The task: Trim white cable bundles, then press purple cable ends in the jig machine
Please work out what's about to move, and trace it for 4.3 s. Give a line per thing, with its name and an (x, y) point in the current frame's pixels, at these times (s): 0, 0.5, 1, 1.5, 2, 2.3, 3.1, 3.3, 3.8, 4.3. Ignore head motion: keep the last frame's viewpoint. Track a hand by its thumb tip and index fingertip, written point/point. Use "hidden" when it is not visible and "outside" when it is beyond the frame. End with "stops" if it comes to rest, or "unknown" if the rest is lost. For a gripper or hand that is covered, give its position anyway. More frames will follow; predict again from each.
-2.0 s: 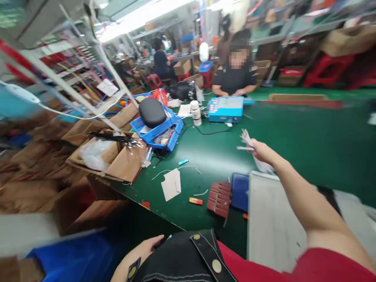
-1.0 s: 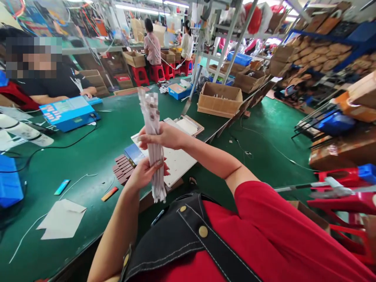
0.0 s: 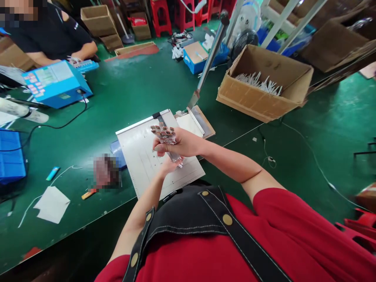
white cable bundle: (169, 143) (173, 149) (189, 137) (202, 140) (199, 121) (201, 120) (197, 120) stops
left hand: (184, 159)/(182, 158) (183, 162)/(181, 159) (181, 160)/(188, 160) (178, 159)/(184, 161) (174, 137)/(170, 131) (187, 136)/(176, 122) (182, 132)/(172, 125) (183, 132)/(172, 125) (163, 132)/(150, 129) (170, 133)/(154, 126)
right hand: (154, 150)/(155, 151) (151, 164)/(154, 165) (174, 133)/(175, 132) (219, 119)/(218, 118) (215, 109)/(215, 107) (217, 109)/(217, 107) (218, 106)/(215, 105) (229, 104)/(223, 102) (226, 106)/(222, 103) (225, 106)/(222, 103)

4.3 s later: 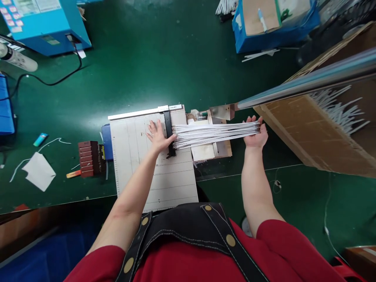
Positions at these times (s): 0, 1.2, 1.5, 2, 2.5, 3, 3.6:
left hand: (175, 136)/(159, 120) (174, 135)/(155, 121) (172, 135)/(155, 120) (170, 128)/(149, 115) (175, 144)/(157, 130) (176, 144)/(158, 128) (176, 148)/(161, 129)

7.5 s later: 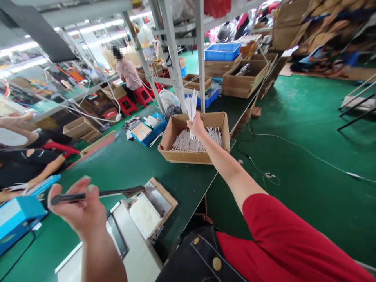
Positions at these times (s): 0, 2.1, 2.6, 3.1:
right hand: (188, 122)/(192, 114) (305, 174)/(299, 172) unknown

